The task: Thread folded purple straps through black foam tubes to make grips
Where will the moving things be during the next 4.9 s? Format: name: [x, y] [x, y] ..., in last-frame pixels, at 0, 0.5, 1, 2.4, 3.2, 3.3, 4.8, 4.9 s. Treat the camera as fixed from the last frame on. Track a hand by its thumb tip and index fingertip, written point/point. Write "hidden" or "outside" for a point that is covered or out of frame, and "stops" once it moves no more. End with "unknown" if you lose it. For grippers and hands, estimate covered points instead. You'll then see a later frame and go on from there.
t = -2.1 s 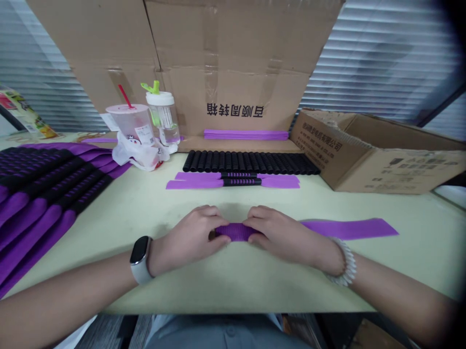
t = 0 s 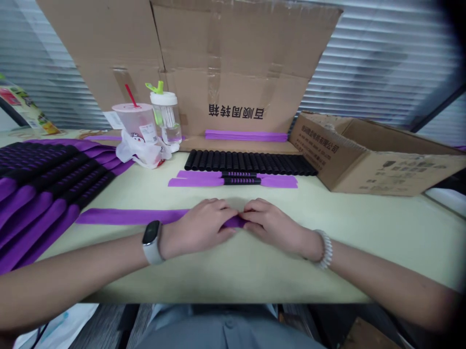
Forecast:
purple webbing strap: [175, 216] [169, 219] [169, 219] [172, 220] [170, 224] [170, 224] [284, 221] [283, 220]
left hand: [233, 226]/[236, 219] [231, 225]/[235, 220] [240, 225]/[239, 224] [239, 224]/[238, 219] [240, 224]/[238, 221] [241, 223]/[239, 221] [225, 220]/[231, 215] [225, 221]/[231, 216]
right hand: [245, 222]/[240, 224] [250, 226]/[245, 225] [250, 224]/[246, 227] [253, 224]/[246, 223] [252, 222]/[245, 222] [252, 222]/[245, 222] [337, 220]/[350, 230] [337, 217]/[349, 228]

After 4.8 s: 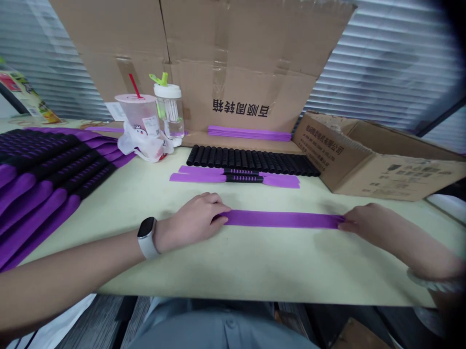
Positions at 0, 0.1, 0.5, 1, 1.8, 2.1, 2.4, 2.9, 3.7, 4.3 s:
purple webbing strap: [284, 220] [283, 220] [289, 226] [293, 224] [297, 226] [297, 226] [298, 226] [298, 226] [299, 227] [299, 220]
left hand: [226, 217]/[232, 213] [226, 218]/[231, 213] [239, 227]/[239, 225] [228, 224]/[234, 225] [231, 229]/[235, 224] [232, 227]/[234, 224] [232, 227]/[234, 225] [232, 227]/[234, 226] [231, 227]/[231, 226] [220, 218]/[229, 220]
right hand: [337, 221]/[350, 232] [337, 219]/[349, 230] [249, 225]/[246, 227] [264, 225]/[264, 230] [246, 229]/[243, 227] [245, 229]/[244, 228] [245, 229]/[244, 230] [244, 229]/[244, 230] [244, 230]/[242, 225] [247, 227]/[244, 228]

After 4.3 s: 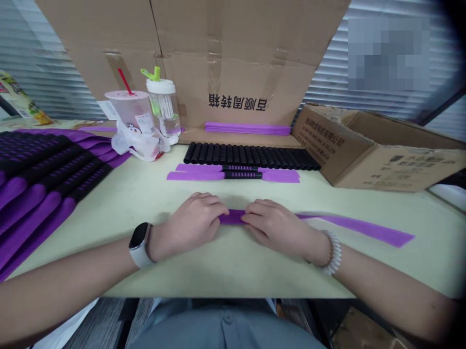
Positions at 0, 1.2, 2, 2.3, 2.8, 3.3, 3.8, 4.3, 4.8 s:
purple webbing strap: [300, 215] [281, 228] [254, 243] [248, 233] [233, 199] [226, 205] [223, 243] [228, 246] [235, 234]
left hand: [220, 216]/[229, 218] [245, 235]/[228, 234] [233, 217]/[216, 216] [208, 185]/[198, 196] [183, 153]/[170, 172] [196, 181]/[187, 183] [243, 247]/[239, 242] [241, 238]/[224, 245] [240, 226]/[217, 245]
right hand: [247, 224]/[244, 225] [243, 232]/[239, 232] [254, 234]/[248, 230] [258, 226]/[254, 225] [282, 196]/[277, 193] [267, 196]/[259, 181] [243, 234]/[227, 210] [257, 216]/[241, 200] [275, 190]/[263, 181]

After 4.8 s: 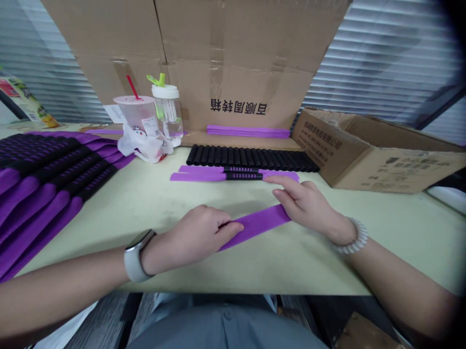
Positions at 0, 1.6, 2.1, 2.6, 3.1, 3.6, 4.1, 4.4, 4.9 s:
purple webbing strap: [237, 232] [271, 210] [293, 206] [273, 231] [257, 241] [258, 224] [261, 217] [266, 213] [274, 213]
left hand: [242, 224]/[220, 242] [237, 216]/[215, 230] [238, 216]/[213, 232] [237, 229]/[216, 246] [243, 235]/[226, 250] [227, 206]/[225, 214] [225, 208]/[219, 210] [235, 250]/[237, 213] [222, 232]/[235, 212]
right hand: [275, 190]/[264, 181] [347, 153]/[343, 150] unknown

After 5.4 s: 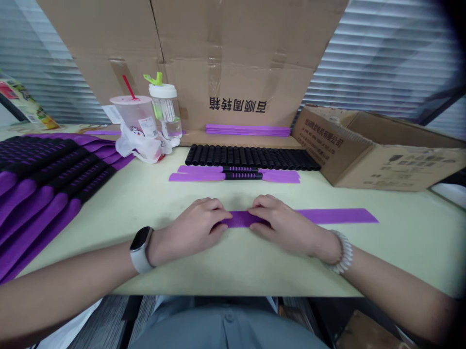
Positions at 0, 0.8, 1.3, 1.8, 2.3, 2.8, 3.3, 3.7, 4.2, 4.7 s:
purple webbing strap: [280, 217] [284, 221] [288, 225] [293, 227] [292, 227] [292, 227] [296, 231] [298, 234] [298, 233] [301, 236]
left hand: [225, 224]/[234, 220] [227, 225]/[229, 222] [227, 227]/[230, 224] [229, 228]/[229, 225] [229, 227]/[229, 225] [230, 228]/[230, 227] [232, 228]/[230, 229] [233, 230]/[229, 233] stops
right hand: [251, 225]/[246, 220] [243, 226]/[241, 225] [246, 228]/[243, 227] [247, 230]/[243, 229] [243, 230]/[241, 228] [243, 230]/[241, 229] [243, 230]/[241, 231] [242, 231]/[243, 235] [241, 232]/[241, 234] [238, 231]/[242, 237]

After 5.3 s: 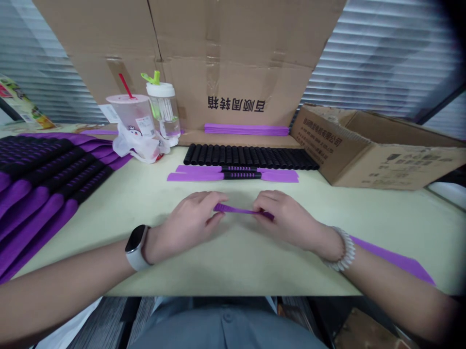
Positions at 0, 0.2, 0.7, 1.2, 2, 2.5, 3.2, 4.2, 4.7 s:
purple webbing strap: [306, 225] [312, 217] [304, 219] [302, 222] [301, 221] [301, 221] [293, 225] [295, 229] [296, 229]
left hand: [222, 211]/[226, 204] [223, 216]/[226, 218] [227, 230]/[229, 228] [224, 225]/[228, 223] [225, 228]/[226, 223] [225, 229]/[224, 225] [231, 231]/[230, 228] [233, 233]/[229, 234] [232, 233]/[229, 235]
right hand: [256, 212]/[256, 217] [257, 210]/[255, 218] [245, 230]/[242, 228] [244, 229]/[242, 226] [244, 228]/[242, 226] [244, 231]/[243, 226] [243, 229]/[243, 230] [241, 232]/[242, 234] [237, 235]/[239, 235]

